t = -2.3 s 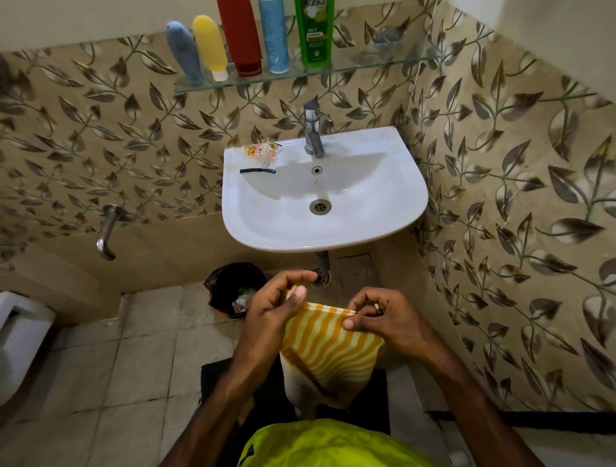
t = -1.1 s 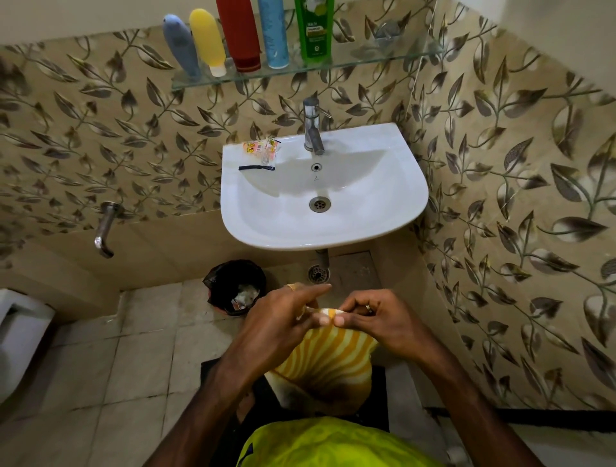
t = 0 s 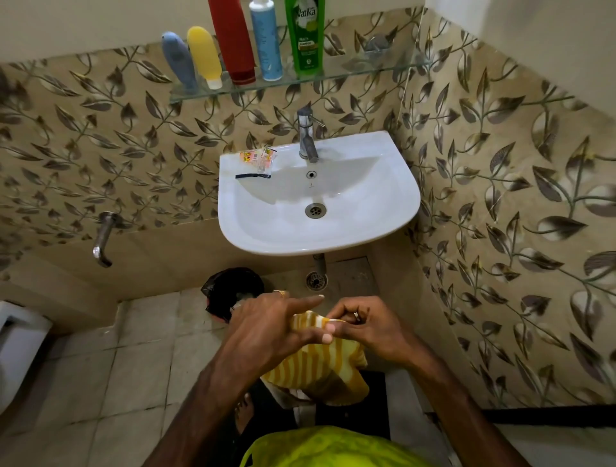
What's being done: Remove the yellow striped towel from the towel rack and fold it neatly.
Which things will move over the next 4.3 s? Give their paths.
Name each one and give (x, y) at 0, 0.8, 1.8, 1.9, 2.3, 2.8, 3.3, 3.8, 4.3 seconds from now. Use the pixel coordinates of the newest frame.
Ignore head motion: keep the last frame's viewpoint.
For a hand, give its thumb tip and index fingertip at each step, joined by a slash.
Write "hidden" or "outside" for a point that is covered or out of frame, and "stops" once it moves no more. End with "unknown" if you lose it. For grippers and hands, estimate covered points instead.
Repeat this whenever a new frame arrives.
yellow striped towel: (318, 364) (319, 380) (320, 387) (317, 388) (308, 385) (314, 386) (308, 379) (313, 402) (305, 394)
left hand: (337, 338)/(326, 293) (317, 337)/(307, 327) (331, 352)/(319, 334) (327, 351)/(316, 334) (312, 348)/(300, 334) (307, 354)/(295, 338) (293, 338)/(280, 327) (327, 358)/(311, 336) (307, 354)/(298, 340)
right hand: (326, 326)/(326, 324) (341, 346)/(338, 335) (344, 356)/(341, 347) (344, 357)/(341, 345) (345, 343)/(332, 337) (335, 350)/(331, 337) (330, 335)/(335, 333) (322, 347)/(326, 346) (338, 359)/(335, 343)

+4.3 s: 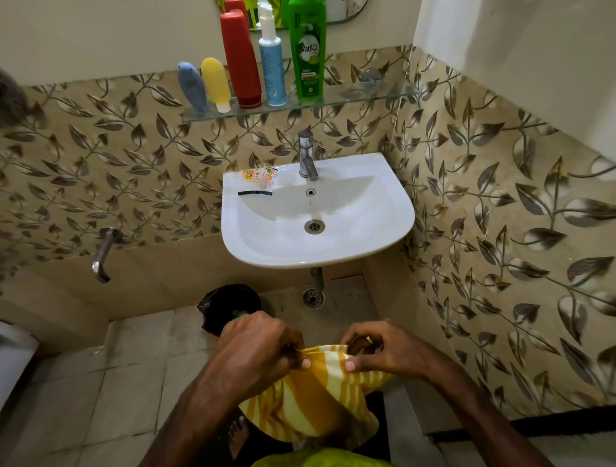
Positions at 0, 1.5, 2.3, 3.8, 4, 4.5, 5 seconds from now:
yellow striped towel: (313, 397) (314, 384) (327, 397) (312, 375) (317, 364) (313, 361) (317, 354)
left hand: (315, 356)/(306, 345) (305, 344)/(296, 332) (343, 364)/(339, 314) (302, 335)/(295, 321) (302, 335)/(293, 322) (281, 327)/(270, 320) (285, 324)/(275, 317)
right hand: (344, 363)/(341, 348) (348, 353)/(344, 341) (329, 353)/(336, 348) (364, 363)/(370, 360) (376, 345)/(385, 301) (408, 306)/(403, 302) (408, 296)/(404, 291)

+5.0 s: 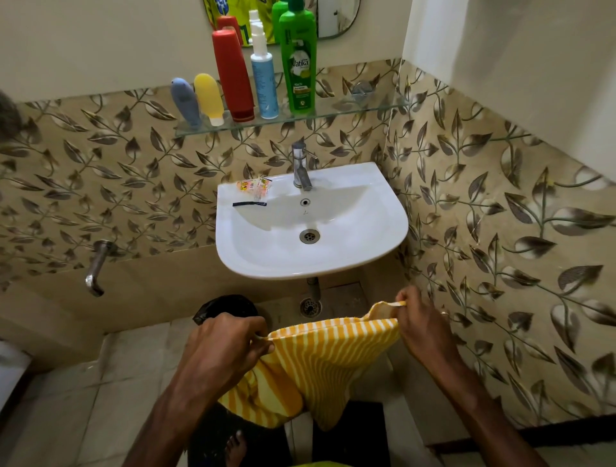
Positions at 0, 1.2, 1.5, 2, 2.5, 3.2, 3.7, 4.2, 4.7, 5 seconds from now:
yellow striped towel: (310, 368) (298, 361) (303, 357) (301, 351) (307, 367) (327, 366) (335, 360) (325, 357) (328, 361) (333, 364)
left hand: (277, 339)/(267, 331) (244, 317)/(236, 313) (242, 310)/(235, 308) (255, 283)/(239, 279) (303, 277)/(287, 265) (303, 306)/(302, 287) (306, 284)/(309, 269) (303, 282)/(307, 269) (312, 284)/(306, 277) (321, 291)/(317, 287)
right hand: (401, 306)/(398, 302) (392, 323)/(394, 317) (402, 312)/(394, 307) (385, 314)/(377, 308) (331, 330)/(328, 322) (316, 309)/(315, 305) (338, 294)/(326, 288) (339, 287)/(341, 285) (332, 298)/(334, 283) (323, 298)/(331, 285)

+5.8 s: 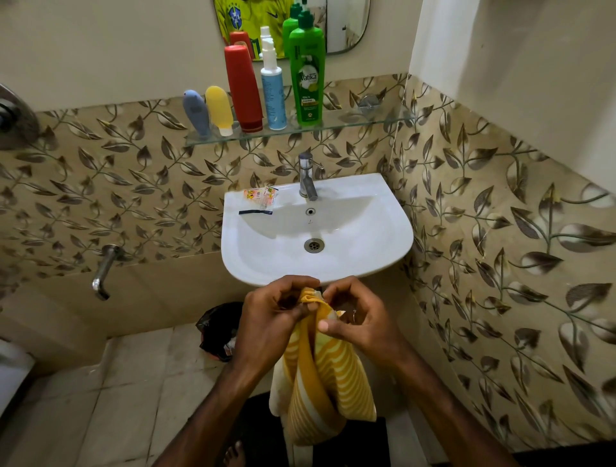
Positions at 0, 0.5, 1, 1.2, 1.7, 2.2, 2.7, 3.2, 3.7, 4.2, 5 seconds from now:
yellow striped towel: (321, 374) (313, 363) (310, 336) (306, 330) (324, 328) (321, 331) (313, 335) (325, 340) (346, 343) (334, 321) (295, 306)
left hand: (314, 305)/(318, 282) (287, 294)/(294, 267) (250, 285)/(254, 260) (230, 282)/(232, 269) (223, 282)/(229, 271) (228, 268)/(235, 259) (230, 259)/(238, 250) (269, 290)/(270, 287) (332, 304)/(323, 281) (319, 268)/(322, 251) (250, 302)/(260, 249)
right hand: (319, 322)/(327, 296) (334, 370)/(331, 345) (383, 324)/(382, 308) (396, 292)/(393, 265) (417, 263)/(410, 255) (417, 271)/(398, 239) (396, 307)/(338, 291) (366, 307)/(349, 243) (334, 270)/(347, 244) (354, 235)/(390, 188) (316, 244)/(312, 228)

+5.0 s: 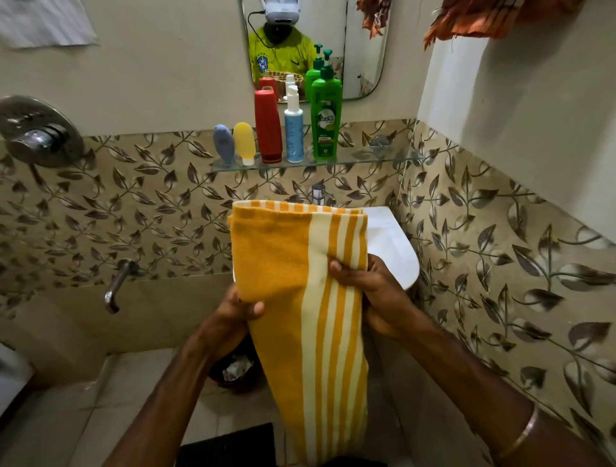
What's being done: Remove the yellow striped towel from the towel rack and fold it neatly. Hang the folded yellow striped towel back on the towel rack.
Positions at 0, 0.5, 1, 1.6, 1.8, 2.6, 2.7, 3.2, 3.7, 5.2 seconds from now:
yellow striped towel: (306, 323) (341, 333) (309, 326) (313, 327) (322, 325) (343, 272) (352, 259) (452, 154) outside outside
left hand: (267, 313)/(276, 268) (323, 313)/(316, 276) (296, 267)/(287, 240) (232, 253)/(292, 266) (262, 289)/(307, 276) (349, 251)/(359, 206) (357, 224)/(373, 187) (446, 28)/(432, 31) outside outside
right hand: (328, 265)/(325, 251) (373, 219)/(353, 225) (378, 299)/(344, 291) (361, 249)/(341, 256) (376, 242)/(353, 244) (409, 252)/(425, 225) (436, 241)/(448, 218) outside unknown

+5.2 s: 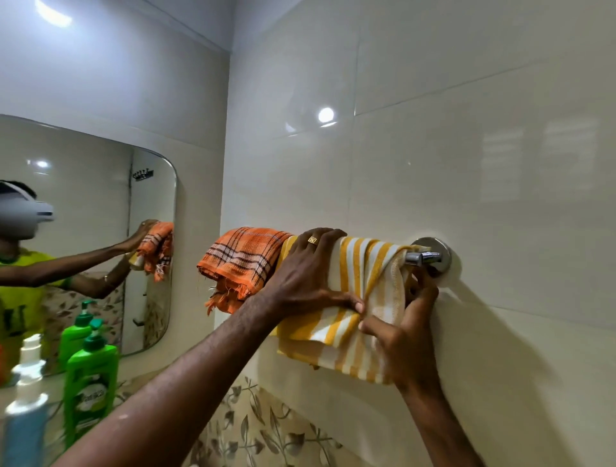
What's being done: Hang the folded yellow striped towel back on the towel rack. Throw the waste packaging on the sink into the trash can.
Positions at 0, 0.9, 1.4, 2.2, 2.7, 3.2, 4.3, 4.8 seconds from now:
left hand: (361, 304)/(342, 232) (290, 387)/(261, 325) outside/(54, 433) outside outside outside outside outside
right hand: (356, 315)/(402, 268) (352, 366)/(400, 341) outside/(184, 435) outside outside unknown

